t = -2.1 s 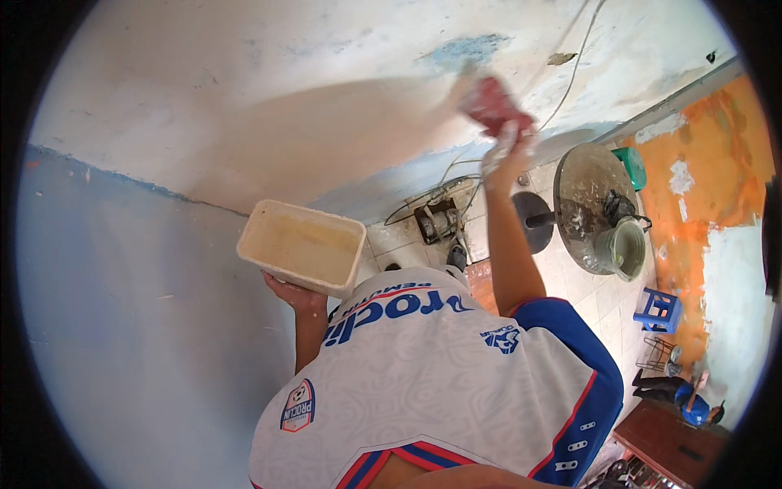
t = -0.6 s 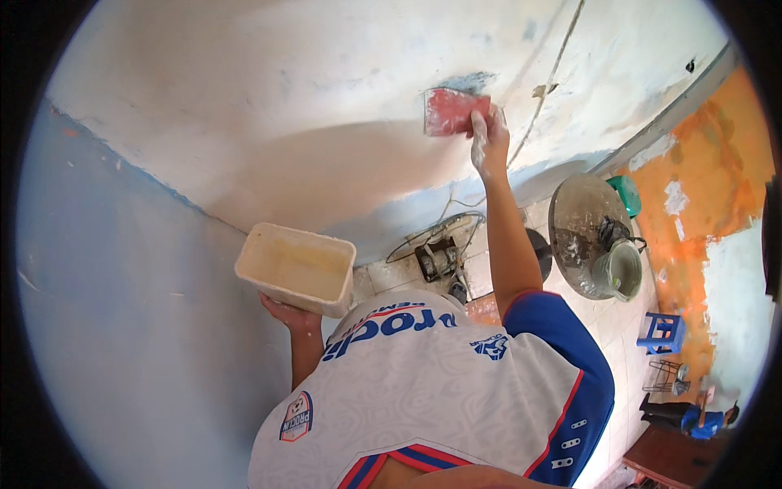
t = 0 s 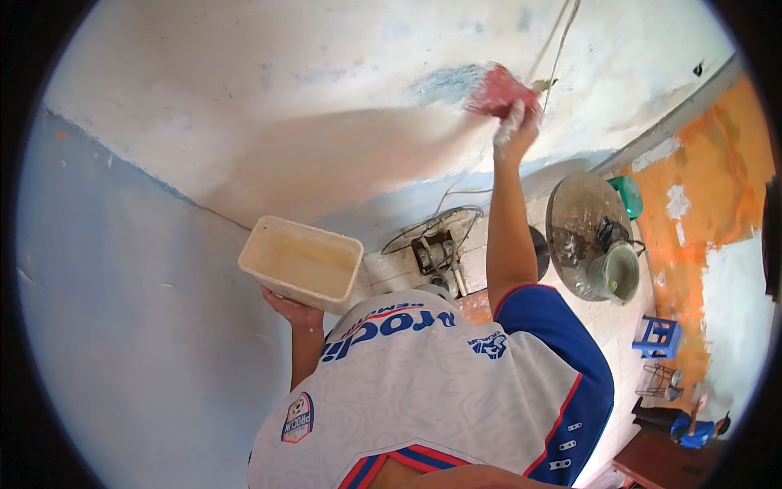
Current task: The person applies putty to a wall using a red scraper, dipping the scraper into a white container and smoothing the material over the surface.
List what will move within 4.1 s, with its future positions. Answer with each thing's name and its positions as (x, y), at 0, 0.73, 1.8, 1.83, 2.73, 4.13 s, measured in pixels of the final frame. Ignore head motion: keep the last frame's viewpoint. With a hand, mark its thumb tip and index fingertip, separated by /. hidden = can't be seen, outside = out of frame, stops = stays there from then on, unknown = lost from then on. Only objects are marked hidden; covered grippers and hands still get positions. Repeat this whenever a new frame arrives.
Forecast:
white plastic putty container: (301, 263) (352, 258) (364, 235) (362, 234) (331, 233) hidden
red putty scraper: (500, 94) (494, 87) (480, 96) (501, 94) (522, 104) (593, 215)
left hand: (264, 282)/(278, 253) (314, 283)/(323, 251) (326, 252)/(339, 222) (324, 250)/(337, 220) (284, 237)/(306, 211) unknown
right hand: (512, 102)/(512, 95) (515, 96)/(514, 91) (496, 106)/(494, 99) (513, 101)/(512, 96) (539, 120)/(540, 115) (613, 212)/(620, 194)

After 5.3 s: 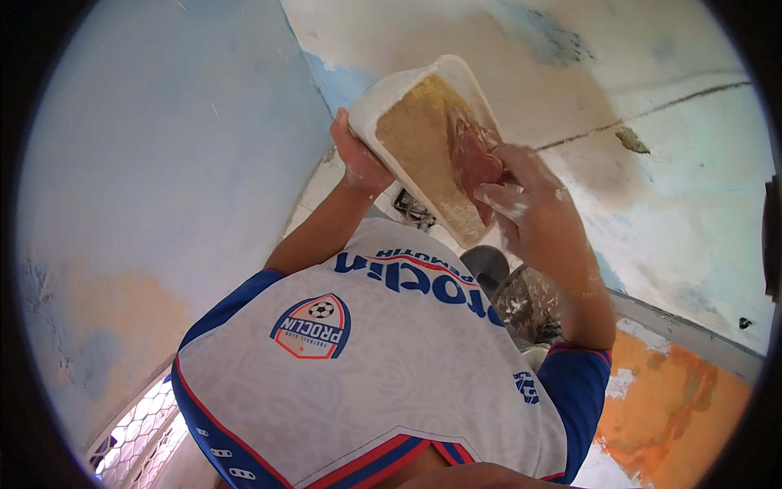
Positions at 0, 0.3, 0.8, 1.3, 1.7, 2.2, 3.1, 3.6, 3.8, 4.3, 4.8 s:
white plastic putty container: (424, 144) (394, 115) (357, 74) (337, 64) (341, 63) (339, 64) (337, 81) (341, 83) (333, 79) (335, 84) (357, 92)
red putty scraper: (472, 159) (401, 118) (375, 76) (347, 67) (335, 59) (320, 59) (309, 81) (307, 76) (306, 76) (312, 75) (331, 77)
left hand: (334, 107)/(398, 83) (305, 87)/(357, 60) (276, 43)/(333, 23) (270, 29)/(325, 16) (276, 25)/(332, 14) (279, 22)/(336, 10) (280, 35)/(330, 29) (285, 39)/(333, 30) (280, 37)/(329, 28) (284, 38)/(333, 33) (299, 48)/(344, 45)
right hand: (500, 202)/(483, 189) (416, 138)/(420, 108) (370, 88)/(379, 74) (341, 74)/(354, 76) (326, 71)/(342, 81) (315, 67)/(329, 81) (308, 87)/(316, 100) (308, 82)/(319, 90) (313, 83)/(321, 93) (308, 79)/(320, 88) (332, 83)/(335, 92)

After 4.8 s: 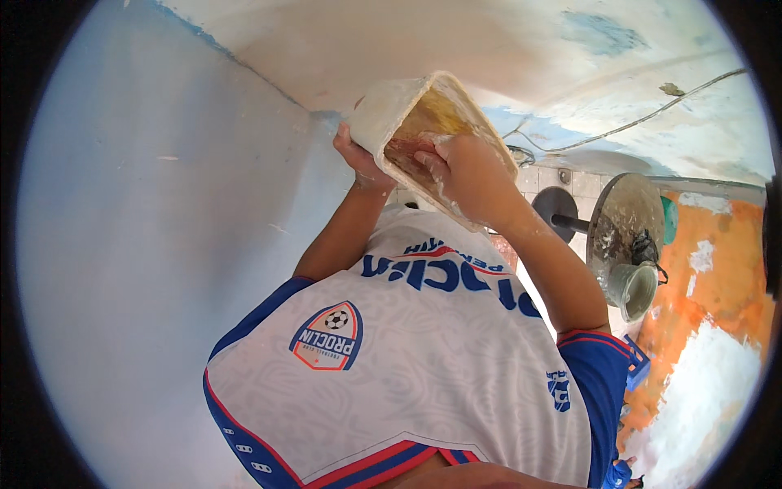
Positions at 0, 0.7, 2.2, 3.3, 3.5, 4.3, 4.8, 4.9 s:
white plastic putty container: (428, 141) (499, 155) (536, 189) (441, 167) (438, 172) stops
red putty scraper: (415, 147) (548, 170) (553, 176) (437, 170) (431, 172) (422, 155) (431, 144) (431, 142)
left hand: (335, 123)/(380, 96) (404, 139)/(455, 104) (481, 181)/(512, 149) (361, 155)/(411, 127) (352, 155)/(403, 128) (355, 147)/(408, 126) (359, 144)/(413, 122) (359, 141)/(415, 119)
right hand: (425, 155)/(426, 159) (562, 182)/(551, 174) (563, 190)/(564, 189) (442, 185)/(463, 189) (434, 182)/(456, 189) (434, 176)/(435, 152) (448, 175)/(447, 142) (445, 172)/(443, 140)

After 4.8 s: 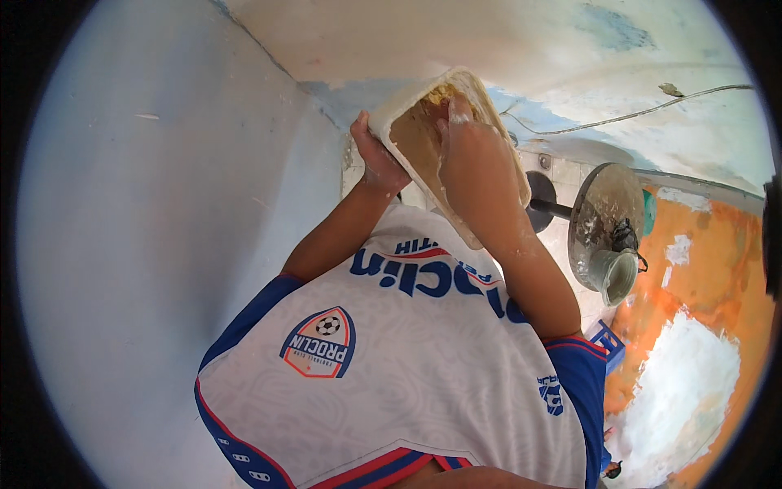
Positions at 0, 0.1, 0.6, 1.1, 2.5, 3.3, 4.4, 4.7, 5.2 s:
white plastic putty container: (442, 150) (442, 148) (436, 144) (449, 152) (461, 155) (534, 164) (541, 173) (512, 153) (465, 115)
red putty scraper: (439, 115) (439, 114) (438, 113) (435, 116) (451, 135) (544, 156) (571, 169) (549, 146) (480, 116)
left hand: (357, 112)/(416, 93) (357, 110)/(418, 90) (356, 110)/(415, 91) (370, 107)/(432, 94) (380, 111)/(446, 100) (471, 123)/(522, 113) (473, 150)/(505, 125) (433, 130)/(474, 110) (376, 91)/(415, 76)
right hand: (455, 148)/(455, 114) (453, 145)/(452, 112) (448, 133)/(452, 109) (450, 150)/(446, 118) (458, 149)/(456, 134) (552, 170)/(546, 155) (581, 177)/(575, 162) (559, 159)/(552, 142) (499, 133)/(491, 119)

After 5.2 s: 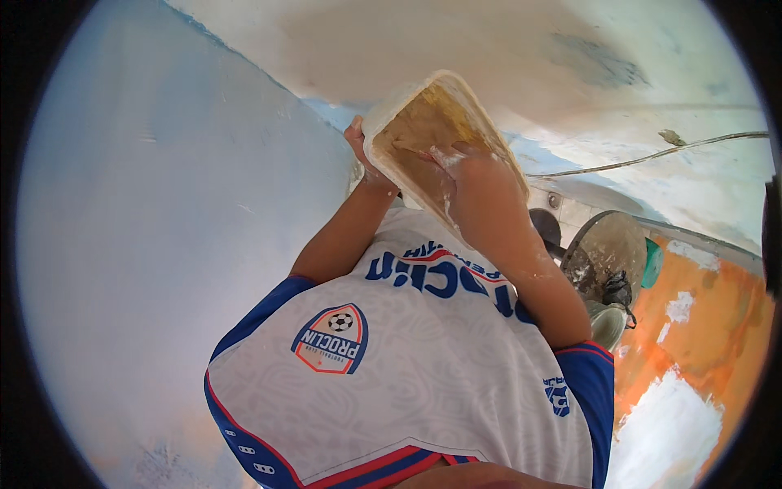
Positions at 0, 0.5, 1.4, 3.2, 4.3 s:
white plastic putty container: (437, 150) (406, 133) (383, 133) (438, 230) (329, 202)
red putty scraper: (428, 158) (389, 126) (354, 129) (567, 246) (717, 99)
left hand: (354, 120)/(390, 109) (330, 98)/(368, 83) (313, 94)/(354, 80) (384, 231)/(419, 207) (270, 219)/(301, 179)
right hand: (443, 177)/(441, 160) (394, 146)/(399, 129) (366, 127)/(374, 118) (585, 252)/(582, 217) unknown

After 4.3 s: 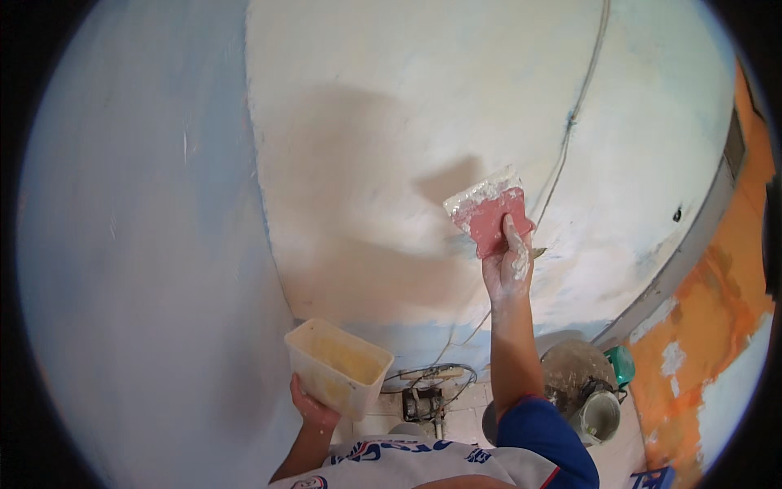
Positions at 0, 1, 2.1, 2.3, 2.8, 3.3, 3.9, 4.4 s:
white plastic putty container: (337, 368) (386, 416) outside outside (638, 465) (663, 398) (658, 351) (649, 327)
red putty scraper: (489, 213) (493, 352) outside (646, 488) (678, 448) (694, 395) (683, 318) (688, 267)
left hand: (294, 375)/(315, 354) (351, 422)/(374, 401) outside/(523, 485) outside/(574, 479) (627, 459)/(639, 451) (654, 390)/(656, 388) (653, 354)/(653, 345) (645, 333)/(643, 322)
right hand: (509, 219)/(508, 201) (509, 348)/(497, 338) (619, 488)/(615, 479) (653, 487)/(652, 479) (684, 448)/(682, 443) (700, 395)/(699, 391) (688, 320)/(684, 314) (693, 268)/(690, 261)

